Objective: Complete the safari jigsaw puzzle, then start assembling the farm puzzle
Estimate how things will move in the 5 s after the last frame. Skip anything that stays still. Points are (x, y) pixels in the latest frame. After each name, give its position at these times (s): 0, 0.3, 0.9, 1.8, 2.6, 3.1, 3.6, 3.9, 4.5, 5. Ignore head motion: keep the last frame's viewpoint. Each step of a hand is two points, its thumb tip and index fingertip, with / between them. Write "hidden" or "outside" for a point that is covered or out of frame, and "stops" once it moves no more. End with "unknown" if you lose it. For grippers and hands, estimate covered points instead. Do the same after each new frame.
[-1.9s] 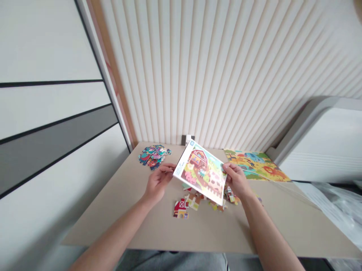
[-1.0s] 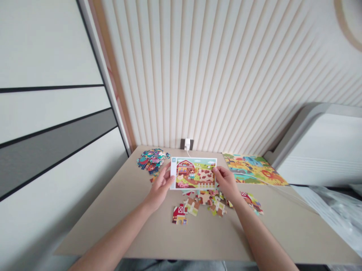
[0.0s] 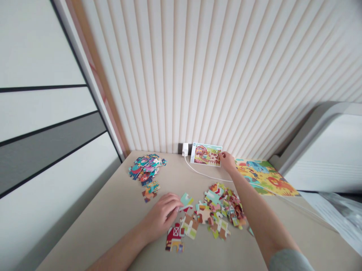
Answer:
left hand: (178, 208)/(184, 209) (178, 208)/(184, 210) (177, 207)/(183, 210) (178, 210)/(185, 211) (179, 211)/(185, 212) (179, 213)/(185, 214) (177, 212)/(183, 210) (178, 214)/(184, 210) (178, 214)/(184, 206) (177, 213)/(184, 200)
right hand: (220, 153)/(219, 155) (221, 153)/(221, 155) (220, 151)/(221, 153) (245, 188)/(241, 183) (237, 223)/(240, 206) (238, 230)/(233, 212) (242, 221)/(242, 206) (242, 223)/(241, 207) (240, 224)/(240, 207) (247, 219)/(246, 207)

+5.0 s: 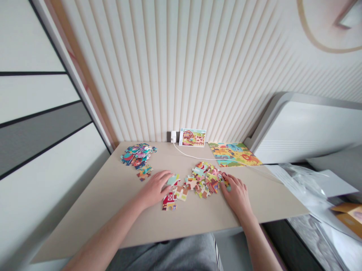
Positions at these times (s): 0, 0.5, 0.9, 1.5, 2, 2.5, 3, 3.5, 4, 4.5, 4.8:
mint and green puzzle piece: (173, 180) (172, 180) (171, 180) (170, 176) (171, 180) (170, 177) (168, 177) (171, 178) (173, 180) (176, 182) (179, 172)
red barn-window puzzle piece: hidden hidden (211, 177) (178, 170) (174, 176) (175, 175) (173, 173) (175, 175) (174, 175) (174, 172) (171, 169)
left hand: (169, 186)/(175, 176) (171, 186)/(174, 173) (172, 187)/(173, 171) (171, 183)/(170, 164) (173, 186)/(172, 167) (172, 183)/(171, 166) (171, 182)/(171, 166) (172, 184)/(172, 168) (172, 183)/(172, 168) (170, 180)/(173, 168) (168, 177)/(170, 165)
right hand: (224, 183)/(224, 176) (217, 188)/(217, 181) (213, 178)/(213, 169) (180, 172)/(181, 171) (178, 177)/(179, 174) (181, 172)/(181, 174) (181, 172)/(183, 177) (181, 173)/(185, 178) (180, 174)/(184, 178) (180, 178)/(178, 175) (182, 172)/(181, 172)

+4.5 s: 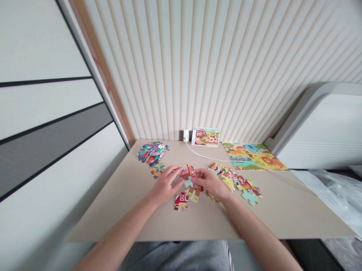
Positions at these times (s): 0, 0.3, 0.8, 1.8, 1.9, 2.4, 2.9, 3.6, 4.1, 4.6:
mint and green puzzle piece: (188, 182) (192, 173) hidden hidden hidden hidden hidden hidden hidden hidden
right hand: (192, 180)/(191, 176) (195, 173)/(194, 173) (194, 173)/(193, 174) (193, 175)/(191, 176) (193, 176)/(190, 176) (192, 177)/(189, 176) (191, 179)/(188, 179) (210, 165)/(207, 166) stops

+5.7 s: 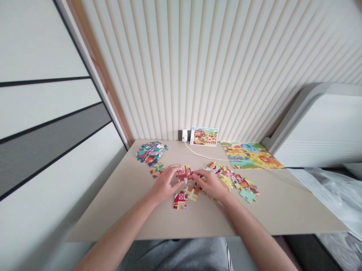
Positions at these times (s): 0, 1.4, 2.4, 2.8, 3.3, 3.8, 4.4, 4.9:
red barn-window puzzle piece: (183, 173) (180, 171) (181, 177) (181, 178) (175, 173) stops
mint and white puzzle piece: hidden hidden (191, 176) (188, 176) (181, 168) (181, 172) stops
right hand: (194, 176)/(190, 178) (203, 177)/(202, 175) (196, 173)/(197, 168) (196, 172)/(195, 169) (199, 172)/(197, 163) (226, 175)/(221, 173) (223, 191)/(219, 181) (219, 171)/(215, 167)

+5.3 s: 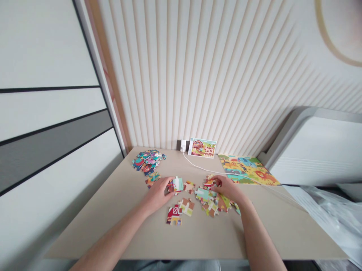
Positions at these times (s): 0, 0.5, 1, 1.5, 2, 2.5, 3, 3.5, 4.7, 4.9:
red barn-roof puzzle piece: (209, 181) (211, 172) (204, 175) (197, 177) (179, 189) (174, 185) (173, 185) (174, 185) (174, 186) hidden
teal puzzle piece with red roof stripe: hidden hidden (188, 181) (188, 181) (188, 181) (188, 181) (189, 182) (199, 175) (186, 181) (176, 185)
left hand: (173, 192)/(176, 181) (173, 192)/(176, 180) (173, 192)/(176, 179) (174, 191)/(178, 179) (178, 195)/(184, 184) (175, 190)/(176, 180) (173, 189)/(174, 180) (174, 191)/(175, 181) (177, 191)/(175, 179) (176, 193)/(176, 174)
right hand: (212, 188)/(212, 182) (216, 173)/(215, 176) (203, 177)/(202, 180) (200, 181)/(198, 173) (184, 193)/(181, 185) (191, 184)/(187, 182) (191, 189)/(193, 187) (206, 173)/(203, 178) (193, 179)/(191, 177) (188, 189)/(184, 185)

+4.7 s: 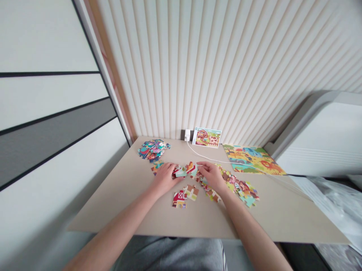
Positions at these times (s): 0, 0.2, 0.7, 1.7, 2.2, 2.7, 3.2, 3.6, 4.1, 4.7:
red barn-door puzzle piece: (180, 199) (180, 199) (180, 199) (180, 173) (180, 173) (179, 171) (177, 170) (170, 190) (177, 198) (176, 198)
teal puzzle piece with red roof stripe: (191, 169) (181, 172) (180, 173) hidden hidden hidden hidden (189, 171) (191, 173) hidden
left hand: (182, 178)/(180, 166) (181, 180)/(180, 162) (181, 181)/(181, 166) (182, 183)/(179, 160) (181, 179)/(180, 162) (180, 176)/(181, 162) (174, 176)/(174, 162) (166, 192)/(173, 181) (172, 194)/(176, 189) (171, 193)/(176, 185)
right hand: (198, 167)/(196, 165) (192, 176)/(188, 172) (185, 204)/(180, 193) (190, 179)/(187, 168) (208, 168)/(204, 166) (187, 181)/(186, 168) (186, 181)/(184, 173) (196, 177)/(193, 163) (200, 177)/(191, 168) (187, 184)/(178, 180)

